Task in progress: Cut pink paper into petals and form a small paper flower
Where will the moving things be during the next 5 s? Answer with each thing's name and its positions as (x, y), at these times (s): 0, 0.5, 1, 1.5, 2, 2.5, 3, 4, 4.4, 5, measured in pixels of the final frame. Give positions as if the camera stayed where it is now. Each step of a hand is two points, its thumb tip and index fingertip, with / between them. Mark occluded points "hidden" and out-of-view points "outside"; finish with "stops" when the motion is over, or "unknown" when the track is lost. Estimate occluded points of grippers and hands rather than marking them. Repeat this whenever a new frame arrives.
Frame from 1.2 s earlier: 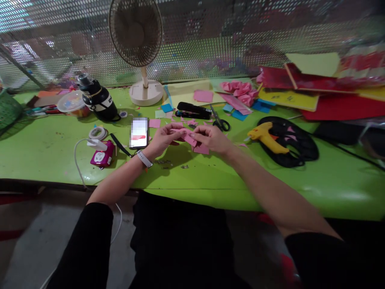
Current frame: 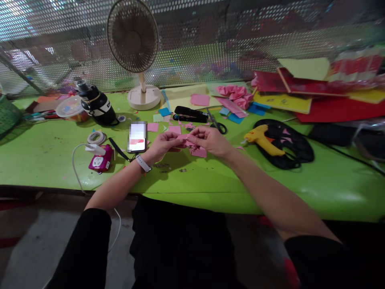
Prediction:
left hand: (186, 140)/(182, 140) (186, 141)/(183, 140) (185, 139)/(182, 142) (186, 138)/(182, 140) (185, 138)/(182, 141) (187, 142)/(181, 143) (186, 143)/(182, 144) (186, 141)/(181, 141) (190, 148)/(185, 147) (185, 147)/(180, 146)
right hand: (185, 140)/(189, 139) (185, 139)/(189, 139) (185, 139)/(189, 139) (186, 142)/(189, 140) (186, 141)/(188, 141) (187, 142)/(188, 142) (187, 143)/(189, 143) (191, 144)/(190, 140) (195, 152)/(190, 146) (237, 130)/(230, 128)

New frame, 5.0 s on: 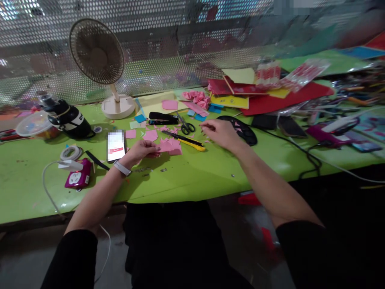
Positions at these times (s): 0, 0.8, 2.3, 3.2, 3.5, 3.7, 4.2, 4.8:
stack of pink paper petals: (165, 146) (167, 149) (179, 157) stops
black stapler: (164, 119) (163, 119) (198, 155) stops
left hand: (162, 149)/(158, 150) (164, 152)/(160, 154) (179, 158)/(176, 158) stops
right hand: (201, 129)/(196, 128) (165, 120)/(163, 111) (199, 158)/(191, 151) (167, 137)/(166, 128) (169, 136)/(166, 132) (169, 136)/(166, 133) (169, 135)/(166, 135) (169, 136)/(167, 139)

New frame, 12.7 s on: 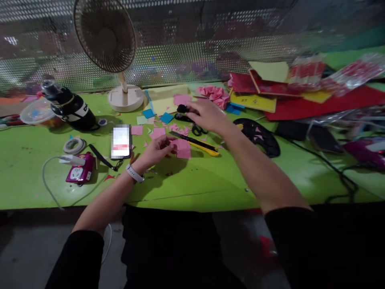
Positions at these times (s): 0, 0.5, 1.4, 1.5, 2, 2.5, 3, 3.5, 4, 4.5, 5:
right hand: (187, 118)/(182, 109) (190, 145)/(184, 142) (186, 149)/(182, 144) (186, 149)/(182, 144) (187, 148)/(182, 144) (187, 148)/(181, 144) (186, 148)/(182, 144) (187, 147)/(182, 144) (186, 147)/(181, 144) (186, 147)/(182, 144) (185, 150)/(186, 146)

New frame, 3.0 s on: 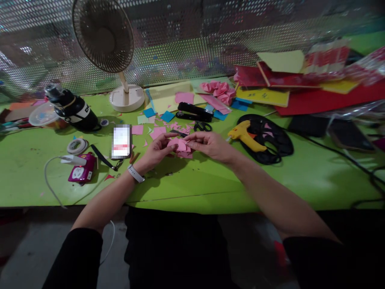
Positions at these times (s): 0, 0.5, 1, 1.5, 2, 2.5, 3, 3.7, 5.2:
left hand: (178, 147)/(178, 137) (178, 147)/(178, 137) (179, 147)/(179, 137) (179, 147)/(179, 138) (177, 145)/(174, 141) (177, 146)/(174, 141) (177, 148)/(175, 142) (182, 152)/(183, 137) (183, 159)/(182, 138)
right hand: (185, 146)/(181, 143) (186, 146)/(181, 143) (185, 146)/(181, 143) (186, 146)/(181, 143) (184, 149)/(185, 145) (183, 149)/(184, 148) (183, 150)/(185, 149) (181, 159)/(176, 146) (181, 148)/(185, 147)

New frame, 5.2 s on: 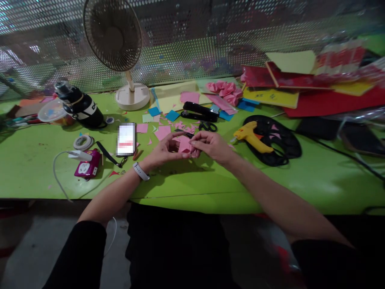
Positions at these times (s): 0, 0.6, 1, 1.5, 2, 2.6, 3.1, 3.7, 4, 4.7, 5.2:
left hand: (188, 158)/(188, 136) (180, 144)/(182, 138) stops

